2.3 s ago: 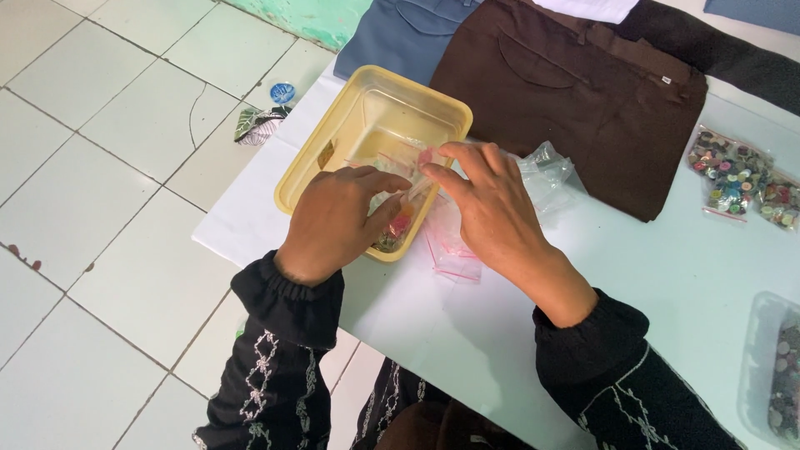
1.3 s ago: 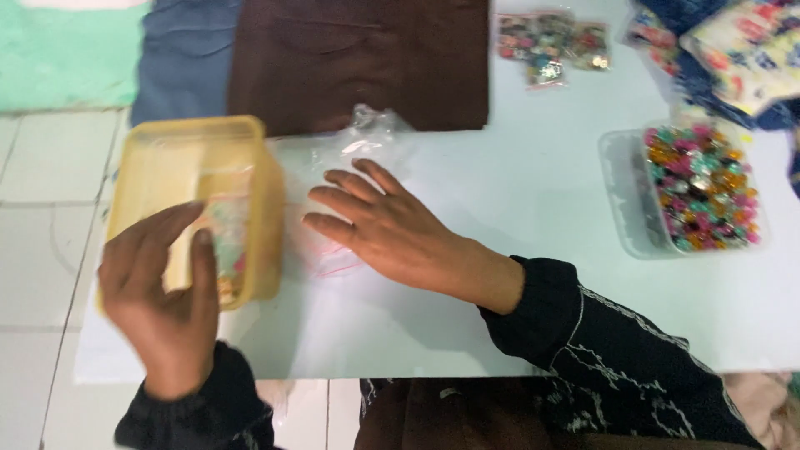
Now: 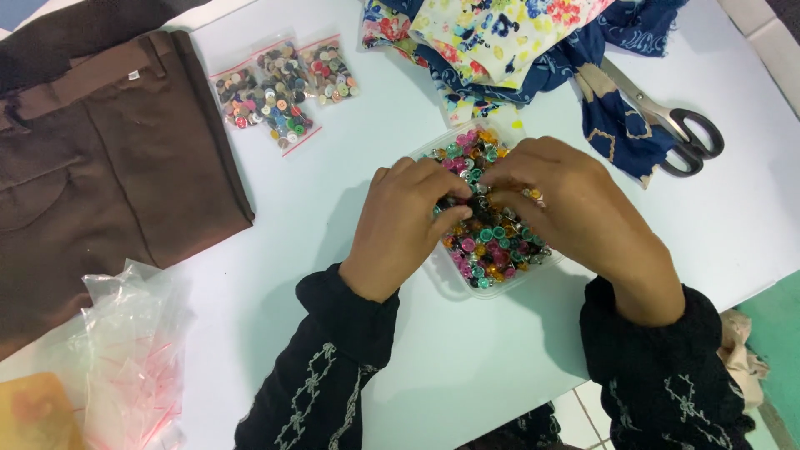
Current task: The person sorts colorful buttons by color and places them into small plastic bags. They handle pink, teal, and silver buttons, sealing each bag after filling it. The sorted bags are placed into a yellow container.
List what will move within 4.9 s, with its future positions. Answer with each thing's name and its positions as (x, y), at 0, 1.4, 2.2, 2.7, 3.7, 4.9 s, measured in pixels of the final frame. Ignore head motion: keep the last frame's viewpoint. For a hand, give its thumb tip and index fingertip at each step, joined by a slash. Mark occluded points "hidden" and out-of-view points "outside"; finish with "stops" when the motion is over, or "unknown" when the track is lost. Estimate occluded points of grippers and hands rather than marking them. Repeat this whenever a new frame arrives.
left hand: (472, 214)/(465, 201) (486, 208)/(492, 196) (482, 222)/(489, 214) (484, 238)/(496, 242) (322, 282)/(330, 273) (381, 251)/(386, 229)
right hand: (499, 200)/(483, 182) (511, 181)/(501, 171) (523, 228)/(511, 221) (525, 272)/(514, 261) (364, 308)/(350, 309) (457, 228)/(441, 212)

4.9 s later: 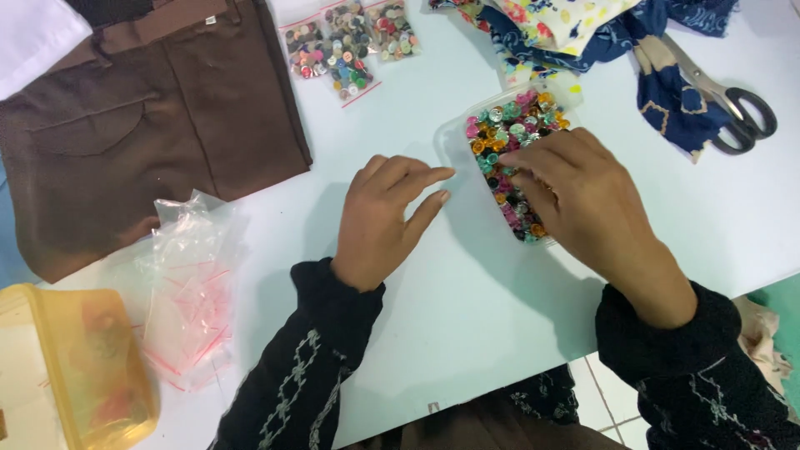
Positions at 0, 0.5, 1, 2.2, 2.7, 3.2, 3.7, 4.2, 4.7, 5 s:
left hand: (444, 190)/(451, 170) (475, 161)/(476, 177) (492, 158)/(506, 157) (334, 232)/(341, 221) (360, 256)/(348, 215) (367, 257)/(356, 219) (362, 253)/(357, 221) (364, 258)/(354, 218) (352, 259)/(340, 214) (351, 254)/(340, 213)
right hand: (518, 175)/(504, 157) (546, 128)/(534, 113) (550, 124)/(539, 113) (386, 233)/(369, 231) (381, 248)/(367, 225) (370, 255)/(363, 247) (382, 232)/(378, 231) (371, 241)/(364, 230) (364, 252)/(346, 248) (368, 247)/(356, 234)

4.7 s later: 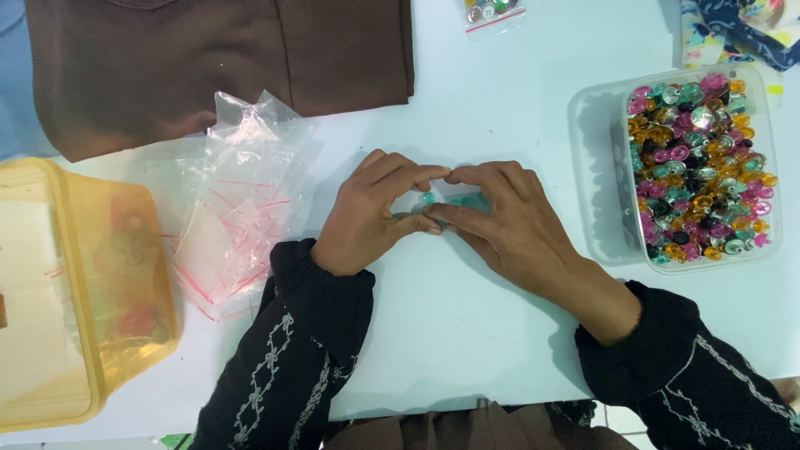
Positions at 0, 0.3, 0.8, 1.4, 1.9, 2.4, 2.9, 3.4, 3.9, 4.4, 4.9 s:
bunch of teal buttons: (448, 200) (443, 206) (460, 198) (464, 193) (461, 190) stops
left hand: (442, 226)/(448, 171) (442, 221)/(448, 170) (465, 209)/(467, 176) (436, 207)/(437, 166) (443, 188)/(455, 170) (469, 204)/(471, 172) (466, 204)/(470, 177) (466, 202)/(471, 163) (465, 204)/(461, 165) stops
right hand: (455, 221)/(436, 211) (462, 216)/(453, 198) (482, 202)/(476, 186) (493, 196)/(487, 177) (483, 198)/(477, 181) (482, 196)/(479, 189) (495, 185)/(490, 186) (503, 182)/(498, 174) (489, 188)/(485, 177) (500, 179)/(496, 168) (494, 183)/(490, 172)

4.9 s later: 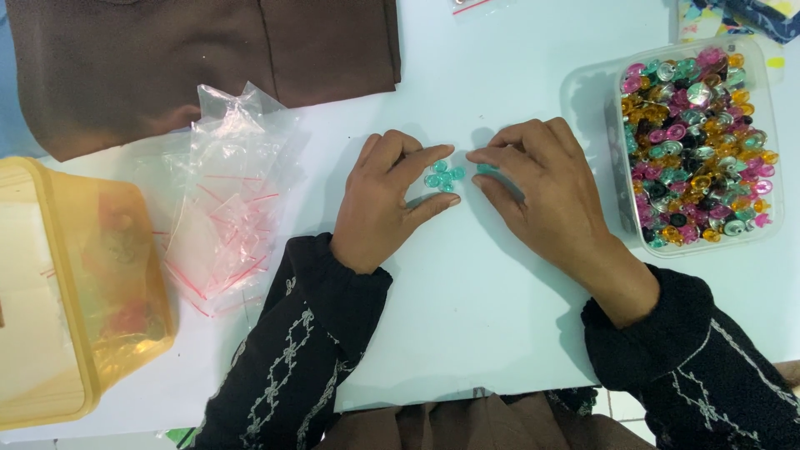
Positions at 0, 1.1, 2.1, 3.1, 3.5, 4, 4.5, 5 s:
bunch of teal buttons: (446, 176) (447, 182) (455, 175) (463, 176) (454, 179) (456, 179) stops
left hand: (454, 194)/(450, 149) (453, 193)/(439, 162) (453, 181)/(442, 170) (456, 203)/(441, 157) (466, 191)/(446, 158) (458, 195)/(442, 159) (445, 208)/(433, 174) (276, 277)/(211, 250)
right hand: (482, 169)/(478, 158) (471, 180)/(460, 166) (473, 185)/(465, 153) (481, 183)/(463, 154) (468, 184)/(455, 159) (465, 185)/(450, 163) (457, 196)/(449, 167) (347, 251)/(326, 226)

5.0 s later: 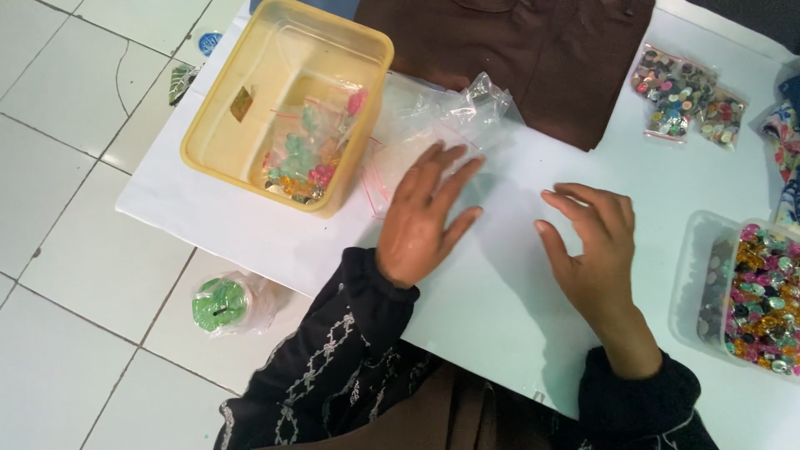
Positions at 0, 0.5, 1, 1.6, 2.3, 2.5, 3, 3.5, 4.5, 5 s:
small clear zip bag with red seal: hidden (418, 190) (425, 173) (620, 189) (595, 224) (593, 226) (582, 223) (582, 228) (590, 213) (583, 212)
left hand: (483, 206)/(482, 158) (409, 187)/(399, 144) (427, 186)/(375, 127) (616, 189)/(620, 181) (596, 221)/(596, 219) (593, 223)/(596, 220) (599, 229)/(633, 184) (593, 222)/(603, 210) (596, 215)/(611, 197) (593, 227)/(608, 194)
right hand: (539, 219)/(544, 192) (417, 176)/(411, 169) (463, 155)/(450, 155) (614, 213)/(629, 195) (604, 231)/(610, 224) (596, 239)/(603, 238) (595, 250)/(593, 243) (586, 240)/(590, 229) (578, 251)/(590, 218) (582, 250)/(596, 212)

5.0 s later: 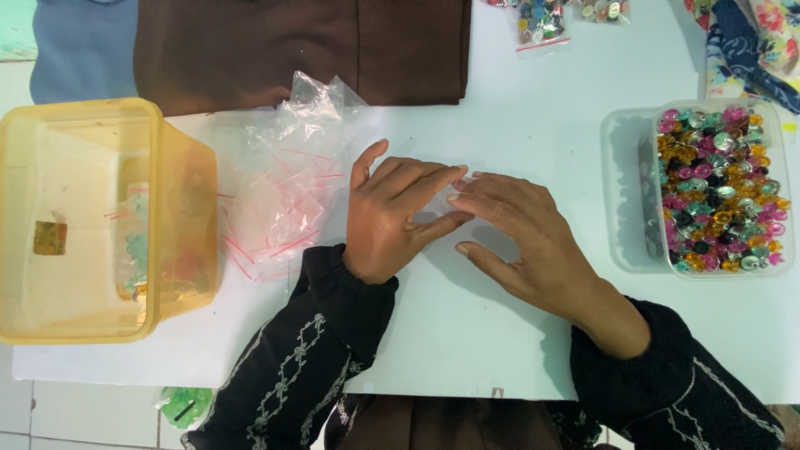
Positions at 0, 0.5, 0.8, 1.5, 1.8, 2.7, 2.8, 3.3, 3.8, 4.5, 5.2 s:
bunch of teal buttons: (501, 186) (501, 186) (498, 190) (496, 186) (496, 186) (496, 186) (496, 186) (443, 210) stops
small clear zip bag with red seal: (445, 200) (435, 187) (465, 211) (464, 215) (460, 206) (461, 208) (460, 212) (458, 198) (460, 201) (457, 212) (458, 211)
left hand: (470, 205)/(463, 170) (464, 197)/(447, 161) (490, 230)/(483, 191) (494, 235)/(490, 192) (488, 224)/(481, 179) (487, 226)/(483, 177) (493, 231)/(487, 181) (483, 218)/(470, 170) (482, 221)/(474, 174) (491, 228)/(486, 180) (486, 232)/(479, 184)
right hand: (461, 242)/(451, 201) (506, 211)/(503, 163) (518, 196)/(503, 175) (504, 211)/(499, 212) (518, 184)/(511, 182) (513, 200)/(512, 195) (501, 214)/(497, 213) (500, 202)/(491, 199) (501, 210)/(494, 205) (495, 212)/(485, 219) (489, 222)/(487, 215)

